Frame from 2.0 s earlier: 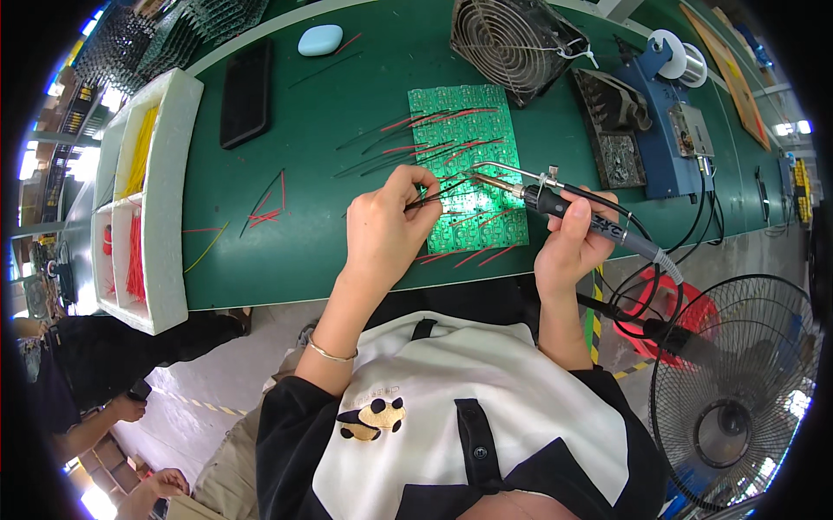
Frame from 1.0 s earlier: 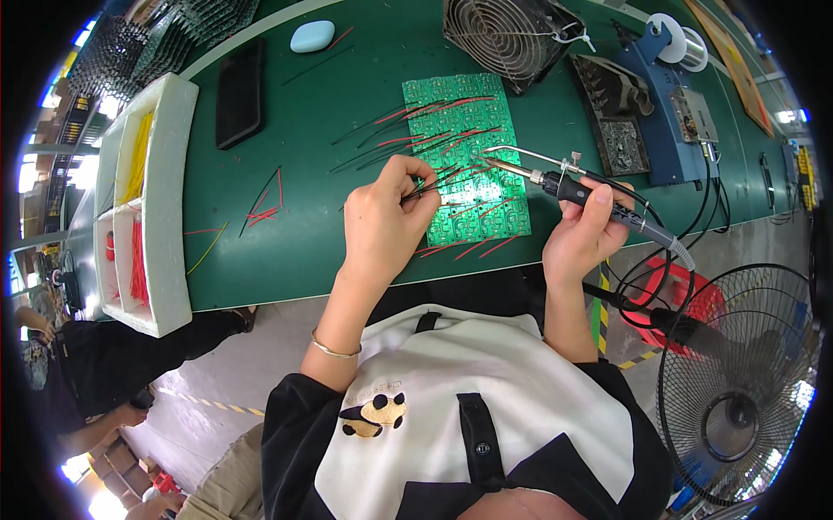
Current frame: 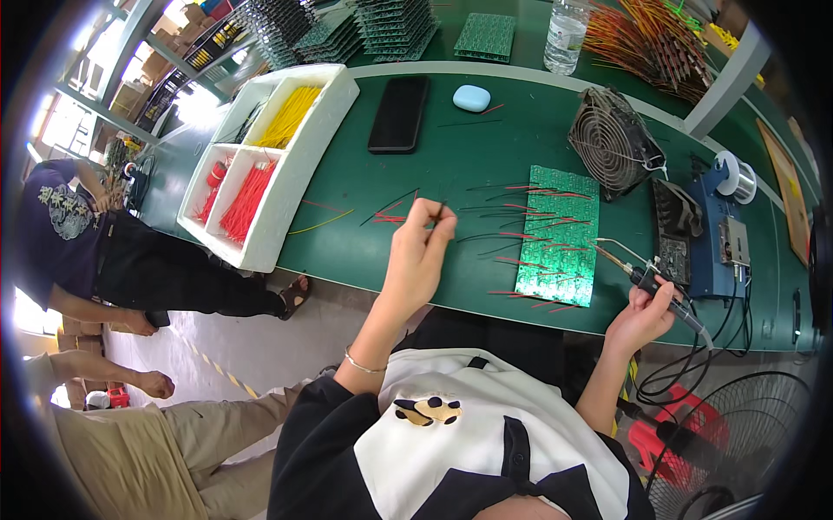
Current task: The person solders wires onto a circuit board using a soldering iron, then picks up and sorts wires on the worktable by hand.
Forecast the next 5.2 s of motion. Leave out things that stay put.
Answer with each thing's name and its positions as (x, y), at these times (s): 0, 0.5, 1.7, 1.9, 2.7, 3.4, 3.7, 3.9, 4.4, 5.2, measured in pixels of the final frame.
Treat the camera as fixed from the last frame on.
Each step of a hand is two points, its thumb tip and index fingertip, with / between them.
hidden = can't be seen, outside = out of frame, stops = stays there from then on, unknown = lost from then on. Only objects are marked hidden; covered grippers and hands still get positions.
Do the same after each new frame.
soldering iron with solder feed tube: (646, 281) (639, 281) (631, 277) (631, 278) (634, 279) (659, 291) (652, 288) (650, 288) stops
bunch of black wires: (440, 213) (534, 228) (539, 239) (539, 239) (528, 228) (515, 215) (559, 246) (560, 248) (562, 254) (565, 256)
left hand: (454, 220)/(450, 221) (538, 242)/(538, 235) (542, 246)/(541, 239) (541, 248)/(540, 241) unknown
right hand: (668, 283)/(655, 280) (662, 282)/(649, 279) (654, 276)/(643, 275) (653, 277)/(642, 276) (657, 279)/(645, 276) (681, 296)/(668, 287) (676, 292)/(662, 287) (675, 292)/(660, 287) (670, 289)/(658, 286) (668, 288)/(656, 285)

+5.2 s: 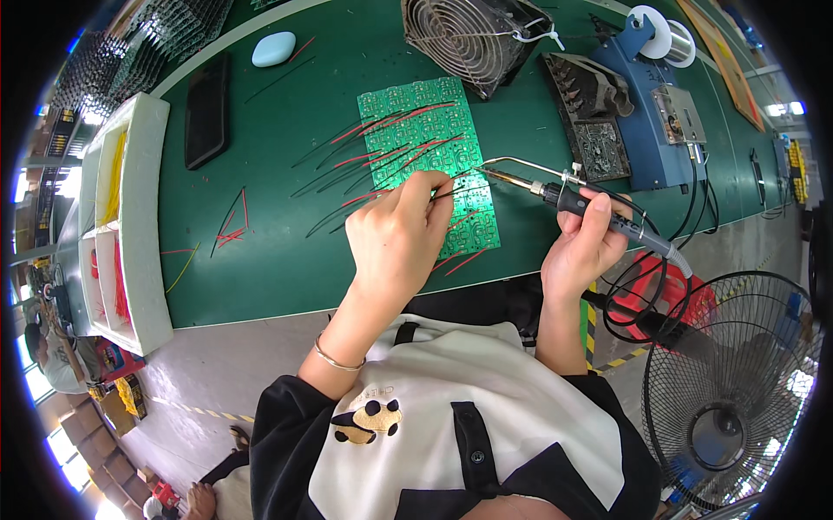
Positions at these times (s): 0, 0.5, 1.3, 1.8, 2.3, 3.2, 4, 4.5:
soldering iron with solder feed tube: (569, 200) (571, 201) (569, 203) (578, 206) (586, 186) (581, 182) (546, 211) (521, 218)
bunch of black wires: (444, 194) (444, 193) (445, 192) (451, 195) hidden hidden (353, 231) (354, 235)
left hand: (442, 192)/(438, 189) (436, 191)/(440, 186) (439, 190)/(437, 189) (444, 190)/(446, 188) (439, 215)/(433, 188) unknown
right hand: (604, 196)/(584, 194) (606, 200)/(586, 195) (603, 202)/(586, 195) (612, 207)/(594, 201) (590, 202)/(601, 181) (609, 181)/(592, 181) (584, 204)/(559, 200) (556, 203)/(537, 206)

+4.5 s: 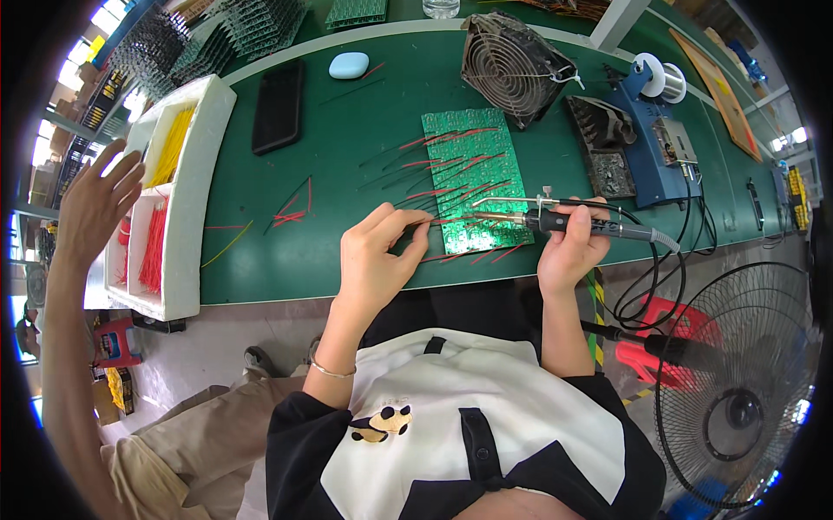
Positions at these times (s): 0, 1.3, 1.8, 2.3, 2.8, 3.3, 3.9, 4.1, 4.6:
soldering iron with solder feed tube: (552, 221) (539, 224) (541, 226) (540, 225) (539, 224) (538, 223) (539, 224) (542, 223) (595, 224)
bunch of black wires: (411, 227) (414, 232) (413, 233) (413, 233) (413, 233) (416, 234) (419, 233) (418, 233) (365, 225)
left hand: (422, 229)/(425, 220) (421, 227)/(424, 219) (422, 229)/(424, 220) (420, 228)/(423, 220) (419, 230)/(422, 222) (424, 229)/(427, 218) (426, 228)/(427, 220) (427, 226)/(426, 218) (364, 235)/(356, 233)
right hand: (579, 207)/(564, 212) (566, 212)/(553, 217) (568, 214)/(553, 217) (570, 214)/(553, 216) (570, 212)/(554, 214) (569, 210)/(552, 213) (568, 212)/(554, 217) (576, 213)/(559, 218) (630, 220)/(609, 220)

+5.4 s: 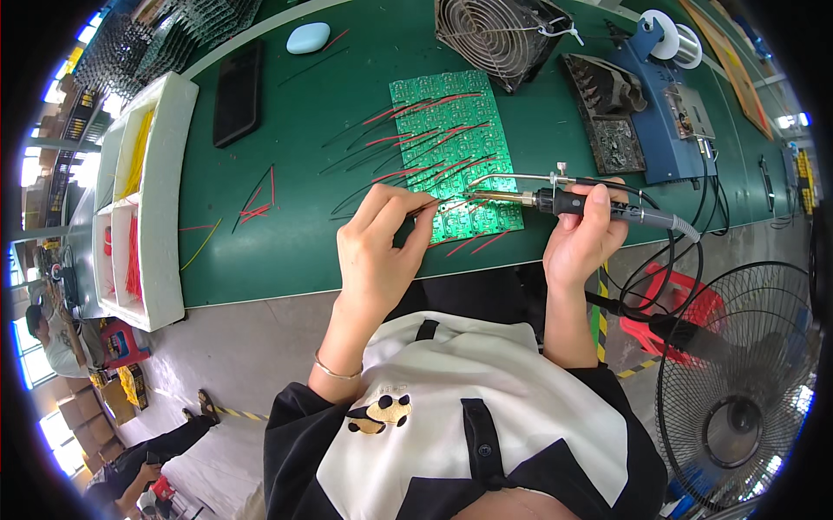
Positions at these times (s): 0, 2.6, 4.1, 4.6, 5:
soldering iron with solder feed tube: (564, 201) (554, 209) (586, 215) (579, 222) (576, 221)
bunch of black wires: (419, 212) hidden (464, 201) stops
right hand: (600, 188)/(578, 194) (589, 199)/(573, 201) (615, 217)/(603, 212) (612, 218)/(596, 218) (608, 217)/(591, 217)

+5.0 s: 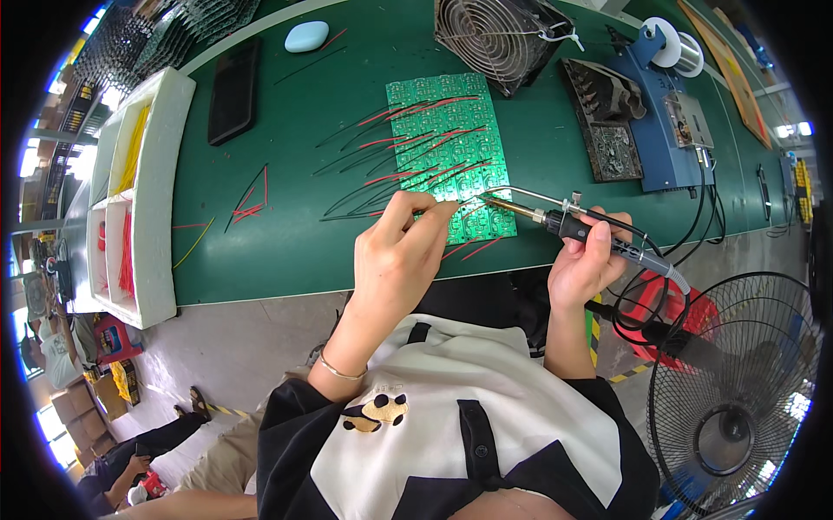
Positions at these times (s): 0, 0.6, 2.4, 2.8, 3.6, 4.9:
soldering iron with solder feed tube: (571, 227) (574, 228) (591, 213) (617, 182) (606, 182) (609, 190)
left hand: (437, 219)/(449, 210) (440, 219)/(452, 210) (438, 218)/(444, 208) (460, 211)/(443, 209) (446, 204)/(435, 195) outside
right hand: (604, 224)/(586, 223) (604, 225)/(589, 224) (617, 209)/(600, 207) (624, 195)/(618, 191) (637, 190)/(619, 192) (636, 196)/(612, 185)

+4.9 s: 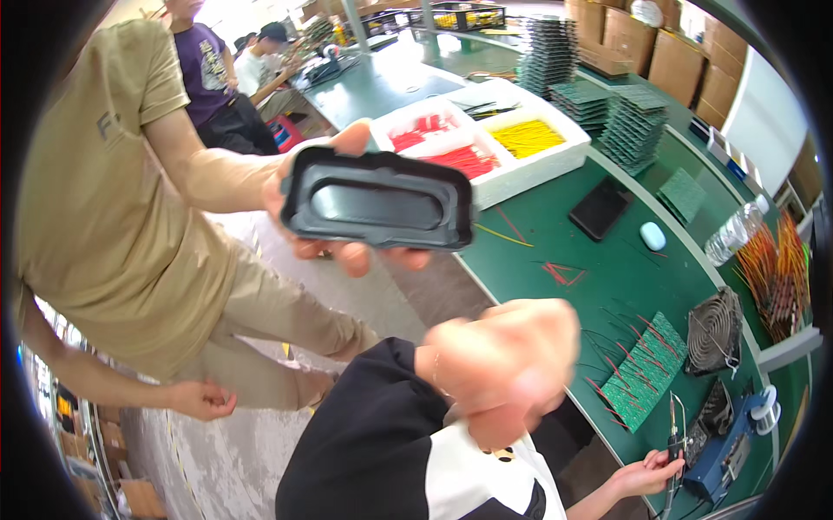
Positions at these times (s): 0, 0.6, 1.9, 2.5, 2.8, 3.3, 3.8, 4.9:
single black wire: hidden (672, 300) hidden (568, 260) (569, 248) (570, 227) hidden hidden
single red wire: hidden (672, 303) hidden hidden hidden (567, 242) (581, 259) hidden
left hand: (563, 419)/(555, 405) (592, 501)/(585, 492) (562, 259)/(562, 253) (566, 250)/(569, 243) (560, 250)/(560, 245) (575, 234)/(578, 232) (610, 234)/(609, 230) (632, 253)/(635, 245)
right hand: (683, 462)/(677, 450) (674, 467)/(670, 454) (677, 467)/(674, 454) (675, 477)/(674, 463) (674, 473)/(673, 460) (675, 472)/(674, 459) stops

